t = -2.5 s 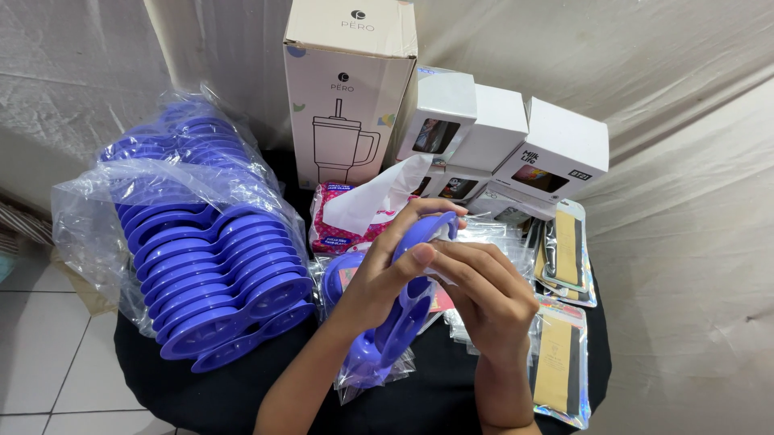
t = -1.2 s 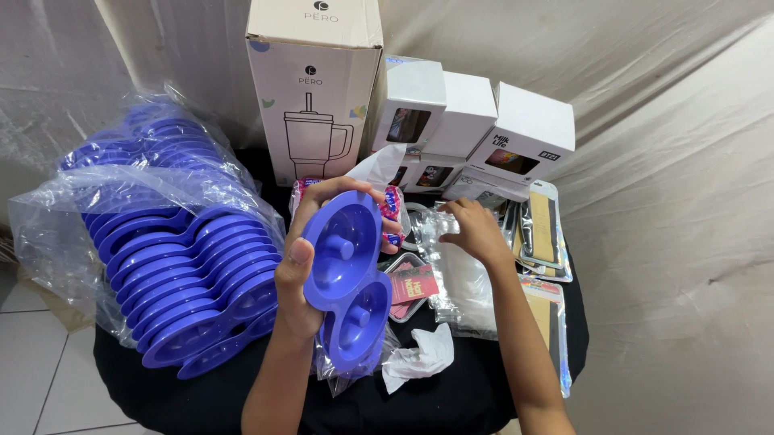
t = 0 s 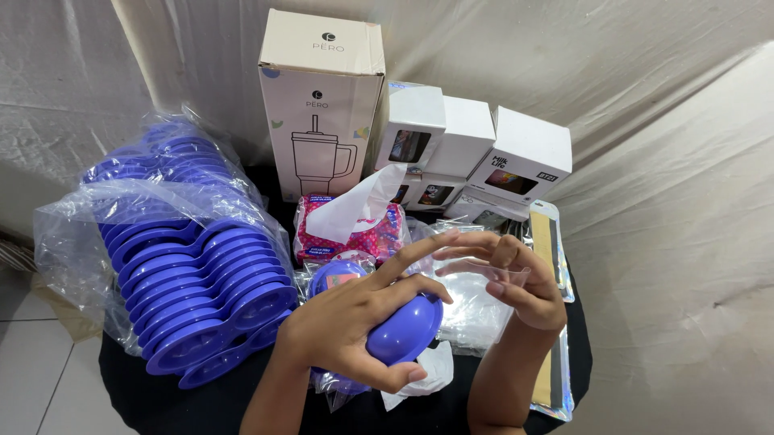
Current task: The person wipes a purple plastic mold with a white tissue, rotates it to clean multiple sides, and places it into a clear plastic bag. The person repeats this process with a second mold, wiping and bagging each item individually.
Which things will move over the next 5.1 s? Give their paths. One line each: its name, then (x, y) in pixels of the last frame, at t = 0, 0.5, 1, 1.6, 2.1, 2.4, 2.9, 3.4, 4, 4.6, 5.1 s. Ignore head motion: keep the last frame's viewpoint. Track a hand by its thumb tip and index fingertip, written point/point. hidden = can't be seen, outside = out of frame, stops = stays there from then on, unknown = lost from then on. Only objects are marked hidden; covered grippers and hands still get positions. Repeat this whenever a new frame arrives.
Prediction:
purple double donut mold: (400, 331) (387, 316) (389, 313) (393, 313) (365, 306) (365, 321) (349, 337) (377, 325) (381, 317) (523, 291) (629, 311)
small clear plastic bag: (474, 290) (459, 307) (428, 322) (439, 308) (474, 266) (496, 273) (501, 307) (480, 284) (464, 220) (385, 274) (377, 314)
left hand: (423, 377)/(450, 306) (413, 363)/(429, 276) (416, 353)/(421, 275) (422, 354)/(426, 278) (396, 343)/(412, 274) (384, 360)/(414, 294) (297, 355)/(433, 304) (344, 359)/(459, 301) (345, 319)/(429, 236) (364, 278)/(356, 256) (397, 297)/(404, 254)
right hand: (491, 282)/(501, 282) (523, 318)/(466, 307) (428, 281)/(427, 266) (432, 281)/(432, 270) (553, 241)/(558, 245) (581, 245)/(593, 254) (586, 314)/(594, 276) (515, 303)/(553, 302) (402, 338)/(424, 279) (540, 313)/(523, 269) (617, 331)/(659, 288)

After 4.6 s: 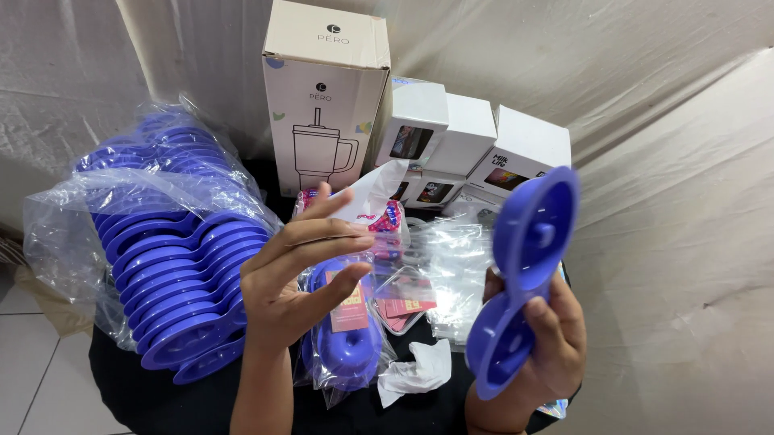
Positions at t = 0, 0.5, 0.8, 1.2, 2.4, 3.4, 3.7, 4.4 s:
purple double donut mold: (521, 284) (624, 304) (574, 293) (527, 264) (509, 241) (490, 235) (485, 244) (473, 240)
small clear plastic bag: (389, 263) (380, 303) (385, 315) (383, 323) (388, 301) (381, 301) (382, 304) (385, 319)
left hand: (368, 267)/(361, 245) (399, 287)/(408, 244) (411, 312)/(425, 263) (410, 306)/(425, 253) (420, 282)/(436, 219) (425, 295)/(439, 220) stops
right hand: (538, 305)/(521, 263) (612, 324)/(652, 282) (552, 304)/(662, 270) (518, 288)/(664, 254) (513, 251)/(609, 264) (492, 252)/(608, 228) (488, 259)/(601, 242) (475, 257)/(576, 224)

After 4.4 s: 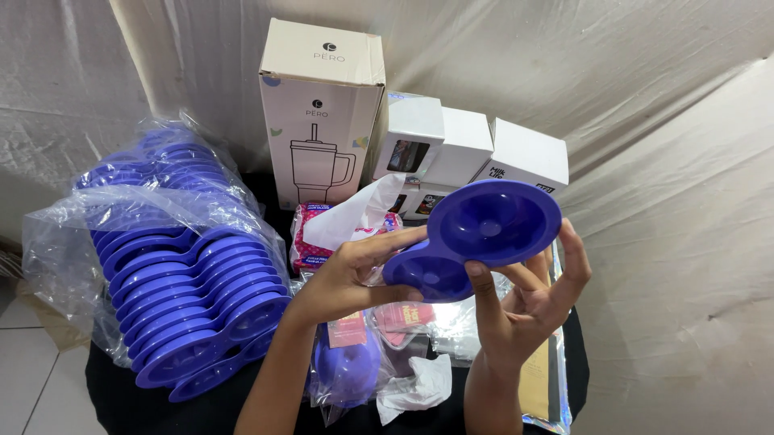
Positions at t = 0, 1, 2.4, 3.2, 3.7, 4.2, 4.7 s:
purple double donut mold: (466, 245) (428, 253) (405, 267) (390, 299) (401, 324) (403, 331) (405, 325)
small clear plastic bag: (381, 324) (391, 322) (391, 312) (386, 324) (388, 338) (387, 343) (400, 335)
left hand: (418, 298)/(432, 229) (408, 305)/(422, 240) (376, 253)/(415, 226) (380, 264)/(417, 253) (399, 290)/(440, 280) (404, 303)/(437, 286) (404, 299)/(437, 282)
right hand: (468, 262)/(564, 230) (473, 285)/(544, 267) (417, 320)/(422, 311) (417, 331)/(430, 315) (432, 306)/(416, 292) (421, 322)/(423, 310) (464, 320)/(444, 320)

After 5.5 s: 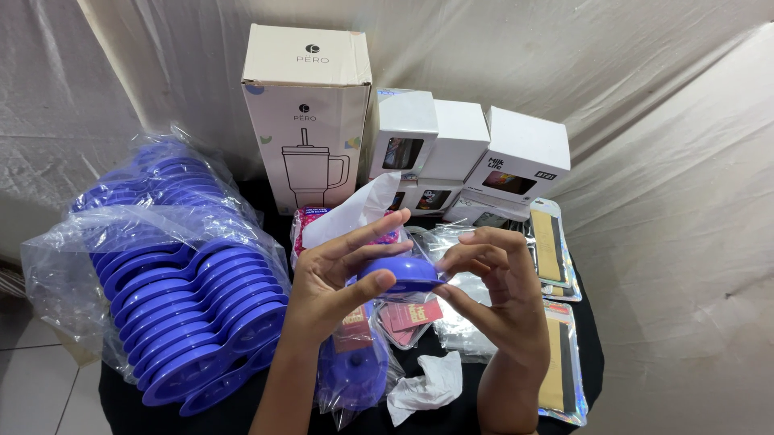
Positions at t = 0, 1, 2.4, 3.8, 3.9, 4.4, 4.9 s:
purple double donut mold: (399, 278) (411, 276) (455, 295) (419, 259) (397, 245) (386, 232) (391, 238)
small clear plastic bag: (403, 280) (417, 268) (494, 258) (434, 216) (405, 211) (394, 199) (400, 205)
red greeting card: (415, 312) (415, 312) (415, 312) (415, 312) (415, 312) (415, 312) (425, 279)
left hand: (400, 285)/(397, 218) (406, 262)/(415, 207) (411, 273)/(450, 263) (394, 304)/(391, 221) (376, 286)/(370, 208) (365, 277)/(356, 202) (368, 284)/(361, 199)
right hand: (439, 290)/(466, 237) (418, 288)/(407, 268) (548, 259)/(563, 262) (592, 228)/(568, 203) (490, 211)/(479, 223) (428, 292)/(427, 285) (441, 271)/(444, 267)

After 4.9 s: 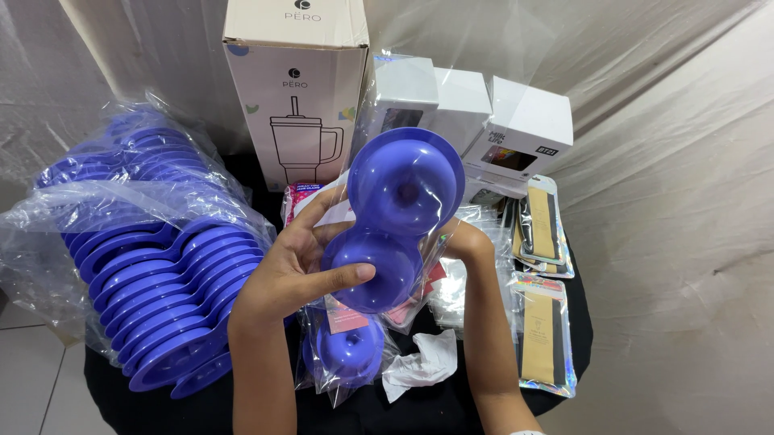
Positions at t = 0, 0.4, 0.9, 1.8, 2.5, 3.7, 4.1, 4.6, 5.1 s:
purple double donut mold: (391, 224) (395, 253) (390, 297) (394, 295) (385, 278) (403, 266) (420, 230) (408, 249) (409, 247)
small clear plastic bag: (402, 187) (438, 223) (429, 289) (439, 280) (432, 263) (440, 253) (465, 189) (420, 211) (419, 207)
red greeting card: (433, 273) hidden (551, 257) (450, 316) (419, 302) (414, 294) (441, 270) (407, 282) (409, 272)
left hand: (367, 273)/(357, 179) (375, 297)/(390, 214) (369, 317)/(404, 247) (372, 318)/(406, 241) (382, 304)/(406, 229) (384, 291)/(402, 214) (394, 278)/(396, 199) (369, 209)/(398, 186) (363, 210)/(342, 162)
right hand: (438, 253)/(440, 248) (457, 238)/(451, 225) (578, 232)/(585, 223) (486, 280)/(493, 257) (451, 262)/(450, 253) (529, 210)/(501, 223) (525, 216)/(505, 197) (465, 223)/(468, 222) (471, 222)/(492, 200)

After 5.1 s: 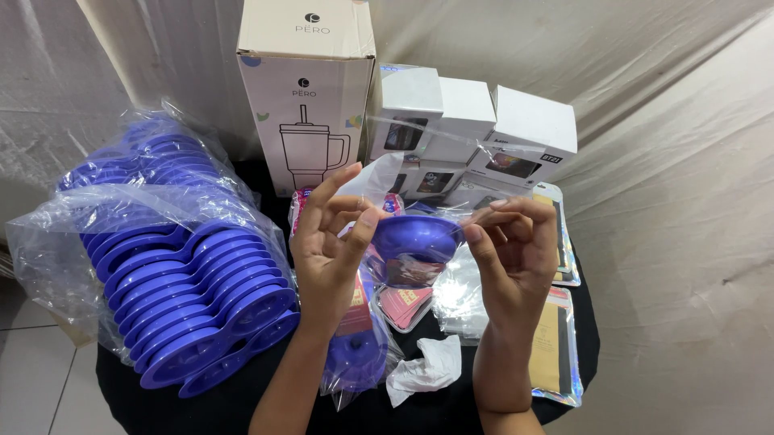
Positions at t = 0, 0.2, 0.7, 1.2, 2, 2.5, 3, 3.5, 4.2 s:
purple double donut mold: (414, 250) (411, 252) (411, 248) (413, 252) (456, 236) (424, 213) (421, 289) (406, 288) (405, 277)
small clear plastic bag: (423, 211) (423, 212) (425, 212) (425, 219) (470, 206) (450, 192) (438, 245) (414, 264) (418, 258)
red greeting card: (412, 271) (410, 276) (412, 272) (415, 271) (448, 262) (434, 281) (420, 299) (403, 294) hidden
left hand: (369, 213)/(350, 167) (368, 214)/(347, 181) (371, 214)/(385, 207) (383, 234)/(387, 213) (417, 238)/(373, 165) (436, 245)/(415, 173) (426, 278)/(441, 241) (420, 247)/(415, 203) (393, 231)/(396, 212)
right hand: (474, 226)/(495, 205) (474, 227)/(511, 200) (478, 226)/(474, 206) (473, 234)/(472, 211) (518, 216)/(532, 205) (431, 283)/(535, 260) (469, 253)/(449, 187) (437, 249)/(437, 220) (469, 238)/(450, 226)

